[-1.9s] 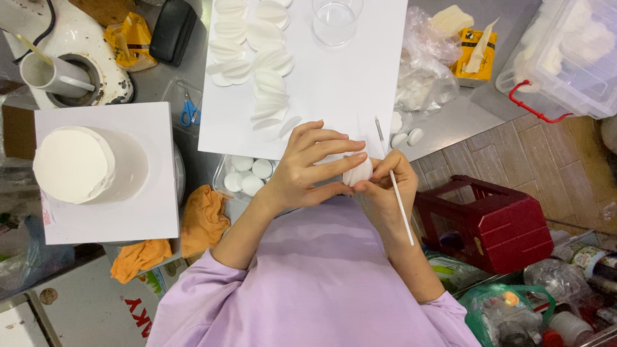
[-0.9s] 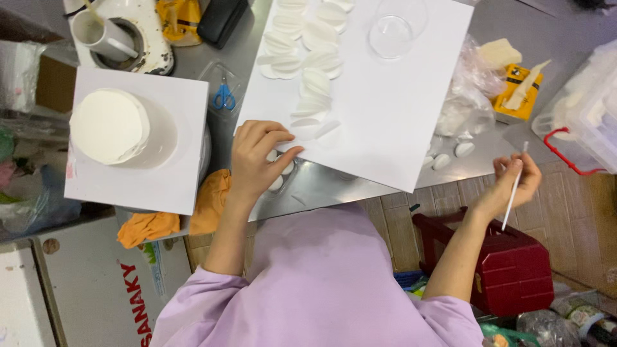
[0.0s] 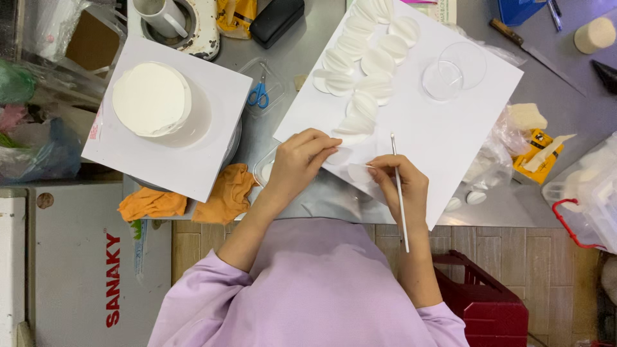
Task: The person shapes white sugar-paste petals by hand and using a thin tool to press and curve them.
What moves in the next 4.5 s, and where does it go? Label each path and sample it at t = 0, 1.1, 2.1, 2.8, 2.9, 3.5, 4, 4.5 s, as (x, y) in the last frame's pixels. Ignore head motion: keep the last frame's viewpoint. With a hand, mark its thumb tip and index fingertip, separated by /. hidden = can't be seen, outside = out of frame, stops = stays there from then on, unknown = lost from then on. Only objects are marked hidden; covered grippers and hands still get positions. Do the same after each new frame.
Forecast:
thin white brush: (399, 193) (424, 192) (419, 197) (413, 193) (416, 197) (430, 203) (418, 215) (416, 216)
white sugar petal: (361, 171) (373, 162) (377, 166) (375, 185) (380, 189) (376, 181) (377, 184) (378, 186)
left hand: (336, 151)/(338, 141) (353, 146)/(356, 133) (365, 157)/(373, 137) (361, 173)/(375, 161) (360, 175)/(374, 162) (367, 203)/(376, 174) (368, 204)/(366, 175) (369, 211)/(370, 181)
right hand: (370, 169)/(373, 165) (387, 160)/(394, 153) (394, 182)/(389, 159) (408, 179)/(389, 177) (411, 174)/(393, 186) (389, 179)/(395, 171) (368, 206)/(390, 198) (366, 211)/(385, 202)

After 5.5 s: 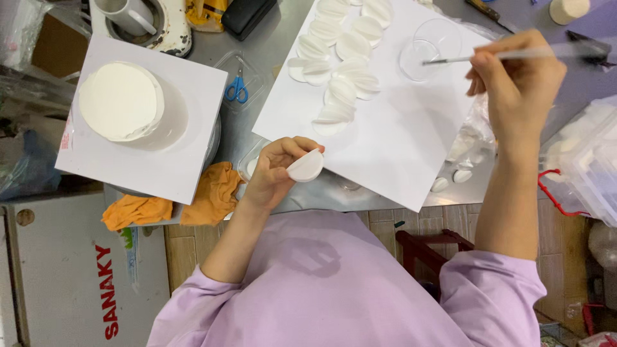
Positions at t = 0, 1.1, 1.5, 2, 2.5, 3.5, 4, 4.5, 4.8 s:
thin white brush: (511, 55) (433, 234) (443, 238) (487, 49) (466, 191) (400, 177) (381, 186) (411, 186) (383, 172)
white sugar petal: (306, 168) (340, 197) (338, 189) (337, 178) (333, 177) (355, 196) (349, 192) (376, 180) (343, 171)
left hand: (293, 174)/(303, 161) (315, 200)/(336, 188) (313, 195)/(334, 182) (326, 196)/(327, 137) (332, 188)/(358, 134) (344, 201)/(363, 169) (322, 197)/(318, 159) (315, 84)/(306, 83) (312, 127)/(308, 127)
right hand: (480, 57)/(485, 60) (388, 245)/(386, 214) (387, 211)/(394, 195) (456, 55)/(468, 57) (428, 181)/(412, 174) (391, 192)/(377, 174) (357, 193)/(358, 190) (385, 182)/(390, 178) (355, 173)/(360, 171)

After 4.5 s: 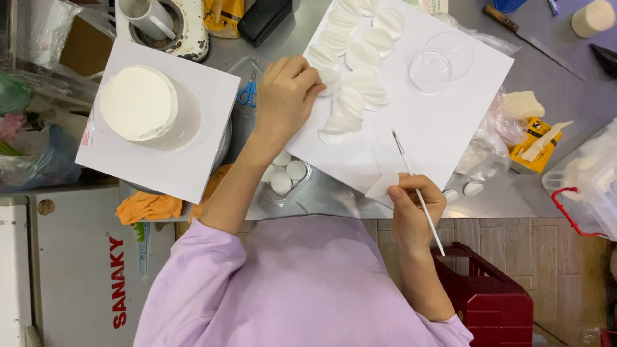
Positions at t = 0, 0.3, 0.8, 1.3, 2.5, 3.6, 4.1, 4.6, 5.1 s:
thin white brush: (418, 193) (390, 178) (391, 169) (390, 166) (380, 178) (401, 178) (437, 168) (396, 167) (408, 183)
white sugar petal: (383, 186) (345, 175) (337, 156) (337, 152) (328, 173) (360, 185) (393, 159) stops
white sugar petal: hidden hidden hidden hidden hidden hidden (336, 133) (346, 159) (364, 169)
left hand: (326, 89)/(316, 88) (320, 130)/(315, 131) (324, 161)/(324, 165) (326, 162)/(324, 165) (336, 171)/(329, 146) (355, 195)/(356, 180) (334, 140)/(320, 136) (326, 153)/(329, 145) (333, 110)/(321, 102)
right hand: (392, 188)/(397, 184) (361, 177)/(366, 176) (355, 163)/(361, 157) (353, 158)/(357, 153) (342, 176)/(352, 172) (380, 168)/(375, 170) (407, 154)/(417, 141) (362, 157)/(364, 147) (375, 171)/(381, 162)

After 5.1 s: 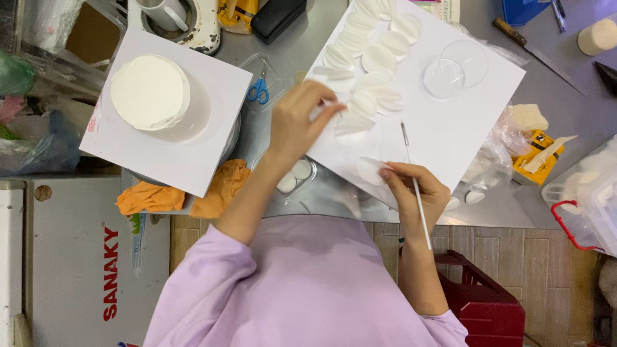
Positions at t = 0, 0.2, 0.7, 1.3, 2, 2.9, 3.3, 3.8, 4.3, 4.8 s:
thin white brush: (415, 185) (420, 185) (419, 170) (411, 171) (420, 174) (394, 171) (415, 178) (419, 182) (386, 201) (499, 40)
white sugar petal: (372, 170) (377, 170) (374, 154) (361, 158) (370, 166) (379, 184) (378, 179) (371, 180) (360, 183) (340, 177)
left hand: (344, 109)/(333, 100) (337, 82)/(325, 71) (345, 132)/(355, 123) (351, 147)/(352, 139) (350, 160)/(360, 153) (360, 174)/(372, 158) (370, 202)/(371, 189) (361, 201)/(356, 174) (347, 200)/(356, 176) (322, 189)/(335, 172)
right hand: (383, 172)/(390, 163) (389, 171)/(397, 164) (386, 155)/(395, 147) (386, 160)/(388, 151) (386, 161)/(394, 161) (407, 175)/(393, 180) (392, 179)/(400, 169) (388, 182)/(397, 171) (349, 209)/(360, 201) (473, 41)/(478, 49)

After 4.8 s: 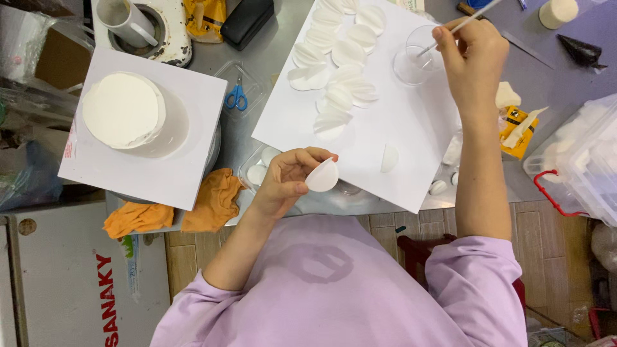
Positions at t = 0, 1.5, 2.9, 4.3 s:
thin white brush: (461, 26) (428, 200) (396, 166) (395, 170)
white sugar petal: (389, 158) (389, 158) (353, 177) (349, 172)
white sugar petal: (322, 175) (335, 176) (353, 178) (349, 172)
left hand: (306, 190)/(317, 172) (315, 189)/(331, 165) (341, 202)/(341, 174) (342, 170)/(345, 157)
right hand: (437, 30)/(443, 36) (392, 213)/(392, 194) (345, 198)/(374, 166) (358, 176)/(377, 169)

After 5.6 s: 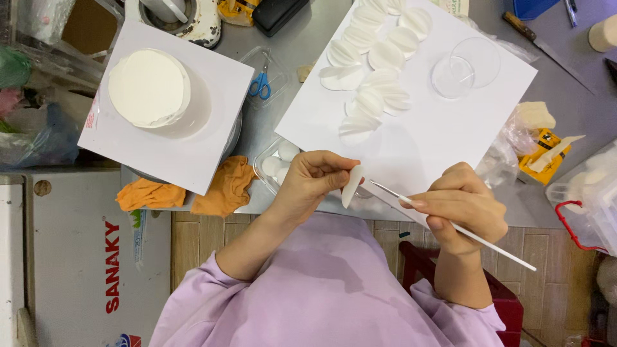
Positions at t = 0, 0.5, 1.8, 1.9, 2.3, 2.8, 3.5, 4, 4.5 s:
thin white brush: (453, 225) (430, 249) (443, 197) (441, 197) (442, 192) (440, 187) (427, 183) (421, 182) (413, 185)
white sugar petal: (352, 185) (350, 183) (406, 178) (405, 178) (406, 173) (403, 170) (381, 168) (379, 165) (378, 162)
white sugar petal: (352, 185) (350, 183) (406, 178) (405, 178) (406, 173) (403, 170) (381, 168) (379, 165) (378, 162)
left hand: (346, 176)/(354, 166) (344, 174)/(351, 162) (346, 82)/(337, 73) (359, 81)/(347, 70) (355, 75)/(352, 65) (335, 93)/(327, 89) (370, 157)/(356, 165) (370, 167)/(354, 177) (378, 172)/(364, 175)
right hand: (425, 219)/(418, 203) (397, 241)/(393, 224) (409, 184)/(421, 178) (409, 183)/(419, 178) (410, 178)/(421, 174) (408, 175)/(418, 170) (387, 173)/(405, 169) (382, 170)/(400, 168) (379, 170)/(393, 164)

